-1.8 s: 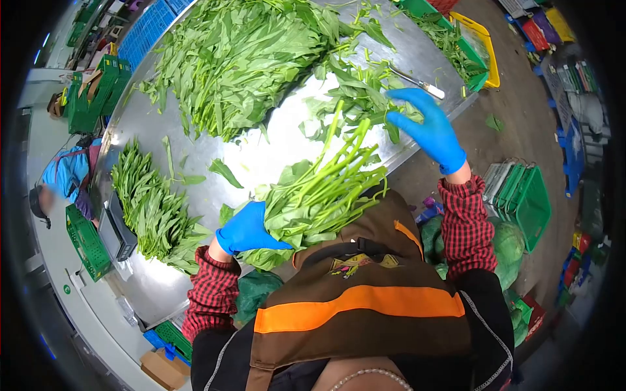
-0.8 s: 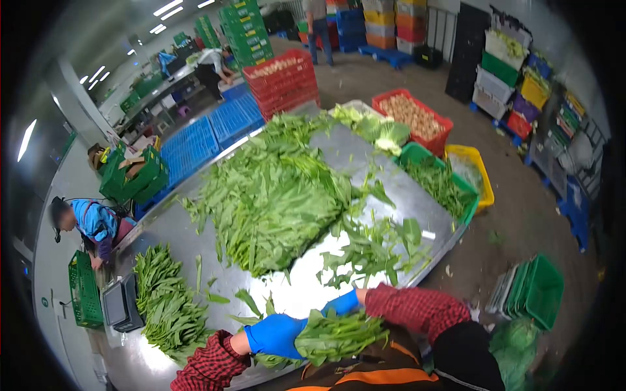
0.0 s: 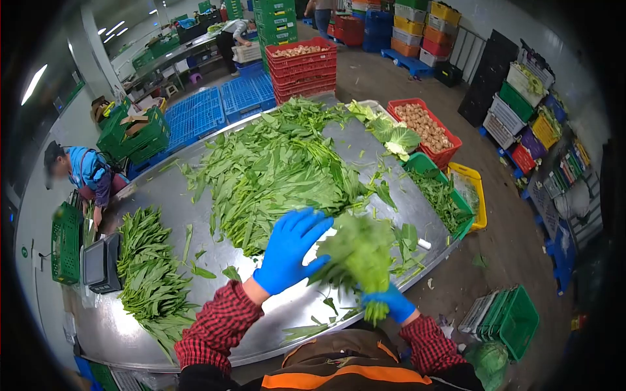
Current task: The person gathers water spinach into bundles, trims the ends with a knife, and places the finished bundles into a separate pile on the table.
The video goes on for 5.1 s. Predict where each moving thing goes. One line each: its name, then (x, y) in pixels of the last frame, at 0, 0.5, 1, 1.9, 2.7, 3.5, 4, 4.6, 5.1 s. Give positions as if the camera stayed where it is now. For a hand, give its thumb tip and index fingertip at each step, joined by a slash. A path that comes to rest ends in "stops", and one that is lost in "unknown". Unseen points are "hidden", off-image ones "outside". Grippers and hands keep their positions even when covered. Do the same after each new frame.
bunch of water spinach: (360, 259) (354, 251) (345, 273) (339, 256) (333, 265) (348, 258) (330, 268) (331, 285) (273, 295)
left hand: (327, 255)/(330, 221) (329, 300)/(341, 296) (334, 310)/(341, 309) (300, 283)/(304, 284) (337, 296)/(339, 299) (330, 307)/(328, 301) (341, 307)/(347, 304) (278, 276)/(278, 274) (220, 282)/(228, 273)
right hand: (368, 294)/(362, 287) (352, 304)/(343, 299) (360, 307)/(348, 308) (385, 277)/(379, 276) (341, 303)/(339, 299) (375, 273)/(377, 271) (328, 324)/(339, 303) (364, 268)/(344, 269) (328, 258)/(313, 258)

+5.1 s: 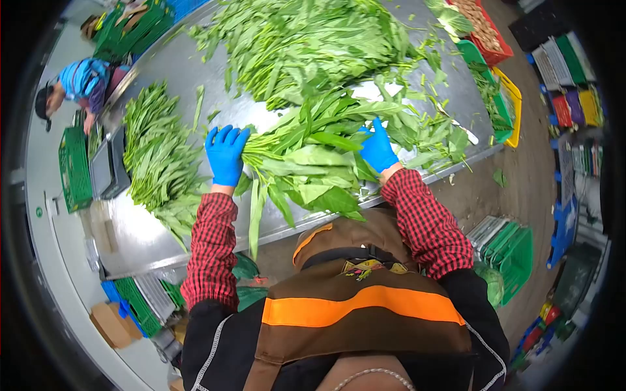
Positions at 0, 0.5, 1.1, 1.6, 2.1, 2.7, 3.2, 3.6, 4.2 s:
bunch of water spinach: (303, 156) (241, 155) (112, 100) (152, 124) (144, 105) hidden hidden hidden hidden
bunch of water spinach: hidden hidden hidden (311, 69) (311, 69) (309, 72) (315, 60) (349, 124) (346, 111)
left hand: (237, 144)/(247, 131) (201, 166)/(200, 156) (115, 143)/(110, 139) (125, 157)/(120, 149) (256, 84)/(245, 59) (277, 101)/(267, 84) (279, 88)/(282, 82) (320, 170)/(312, 155) (313, 149)/(304, 140)
right hand: (373, 116)/(354, 115) (370, 136)/(350, 144) (348, 149)/(338, 158) (292, 134)/(291, 141) (289, 134)/(284, 139) (300, 138)/(295, 143) (295, 101)/(288, 101) (308, 164)/(311, 170) (363, 105)/(371, 101)

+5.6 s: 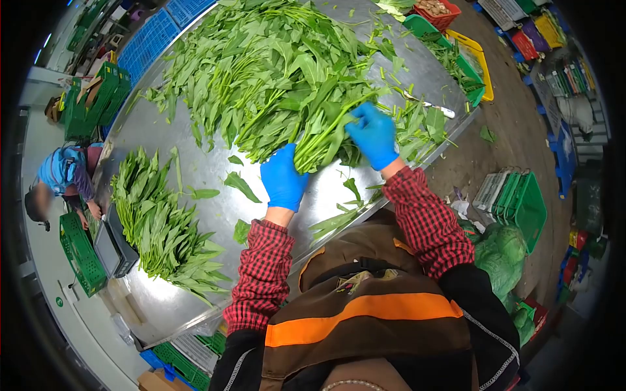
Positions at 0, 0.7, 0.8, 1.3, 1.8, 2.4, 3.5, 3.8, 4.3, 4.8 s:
bunch of water spinach: (325, 119) (317, 121) (325, 123) (331, 129) (332, 96) (371, 132) (349, 177) (351, 179) (351, 182) (335, 179)
white-handled knife: (433, 107) (433, 107) (433, 107) (433, 107) (433, 107) (433, 107) (427, 104) (402, 122) (380, 132) (407, 152)
left hand: (306, 165)/(293, 147) (316, 177)/(322, 172) (325, 176)/(334, 174) (331, 184)/(333, 179) (334, 162)/(323, 146) (354, 201)/(348, 170) (374, 140)/(358, 131) (369, 140)/(354, 134) (366, 141)/(351, 134) (360, 122)/(359, 114)
right hand: (348, 125)/(353, 118) (379, 163)/(374, 153) (370, 171)/(366, 162) (387, 144)/(390, 139) (340, 184)/(333, 169) (350, 168)/(337, 165) (435, 110)/(435, 104) (406, 128)/(405, 126) (381, 137)/(384, 139) (359, 182)/(346, 157)

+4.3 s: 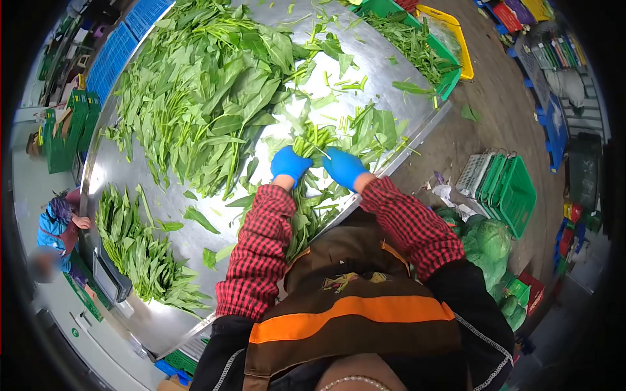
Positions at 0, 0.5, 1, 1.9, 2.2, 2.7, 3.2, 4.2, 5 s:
bunch of water spinach: (308, 195) (271, 220) (290, 205) (259, 231) (258, 232) (275, 244) (263, 229) (244, 223) (239, 221)
white-handled knife: (322, 152) (337, 204) stops
left hand: (309, 163)/(294, 154) (271, 175)/(273, 162) (283, 217)/(294, 212) (270, 268)/(266, 244) (266, 274)/(258, 242) (266, 285)/(263, 253) (265, 267)/(255, 238) (209, 229)/(215, 204) (203, 229)/(204, 208)
right hand: (324, 159)/(330, 157) (283, 233)/(274, 199) (291, 201)/(285, 196) (293, 230)/(285, 215) (293, 220)/(291, 212) (307, 212)/(305, 184) (286, 224)/(300, 211) (336, 197)/(328, 186) (371, 169)/(363, 170)

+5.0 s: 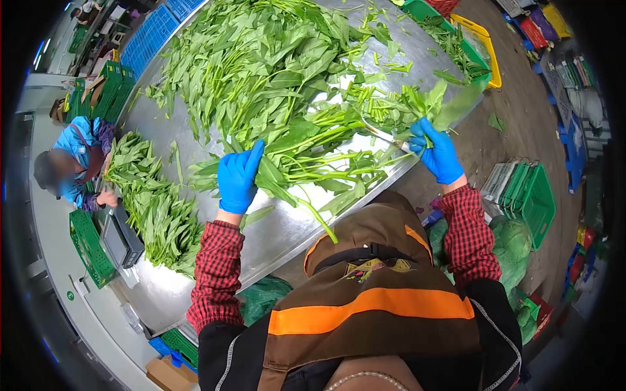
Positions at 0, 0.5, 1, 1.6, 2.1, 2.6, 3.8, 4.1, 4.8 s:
bunch of water spinach: (293, 161) (295, 171) (299, 175) (298, 179) (277, 151) (274, 162) (298, 181) (294, 180) (299, 187)
left hand: (251, 168)/(261, 140) (253, 172)/(267, 146) (261, 167)/(278, 148) (257, 173)/(271, 154) (264, 193)/(262, 171) (262, 209)/(261, 175) (280, 226)/(287, 184) (279, 228)/(286, 183) (290, 228)/(296, 193)
right hand: (426, 120)/(417, 123) (376, 106)/(369, 111) (336, 138)/(336, 127) (377, 101)/(358, 99) (390, 90)/(376, 89) (388, 88)/(377, 89) (330, 162)/(321, 160) (364, 159)/(351, 160) (338, 125)/(352, 120)

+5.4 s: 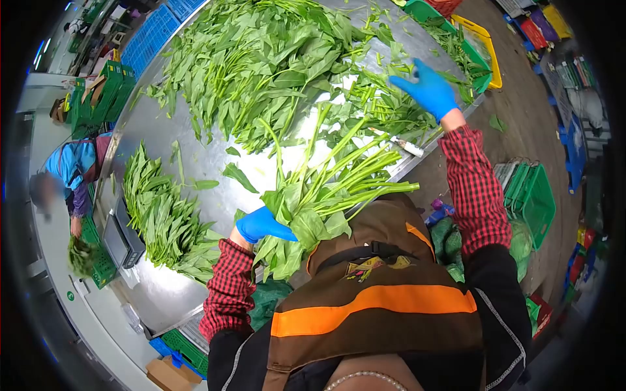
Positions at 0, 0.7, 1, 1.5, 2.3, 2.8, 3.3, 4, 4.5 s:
bunch of water spinach: (308, 197) (316, 202) (324, 205) (319, 200) (313, 194) (300, 185) (303, 178) (320, 198) (284, 178)
left hand: (296, 235)/(304, 200) (288, 248)/(299, 210) (290, 249)/(302, 211) (291, 241)/(303, 200) (294, 238)/(301, 186) (287, 224)/(289, 181) (296, 215)/(295, 178) (278, 201)/(289, 170) (294, 225)/(293, 219)
right hand: (396, 78)/(406, 69) (395, 100)/(408, 69) (354, 124)/(349, 126) (377, 173)/(368, 169) (386, 157)/(383, 151) (419, 80)/(416, 77) (366, 153)/(363, 161) (376, 140)/(357, 159) (348, 170)/(336, 188)

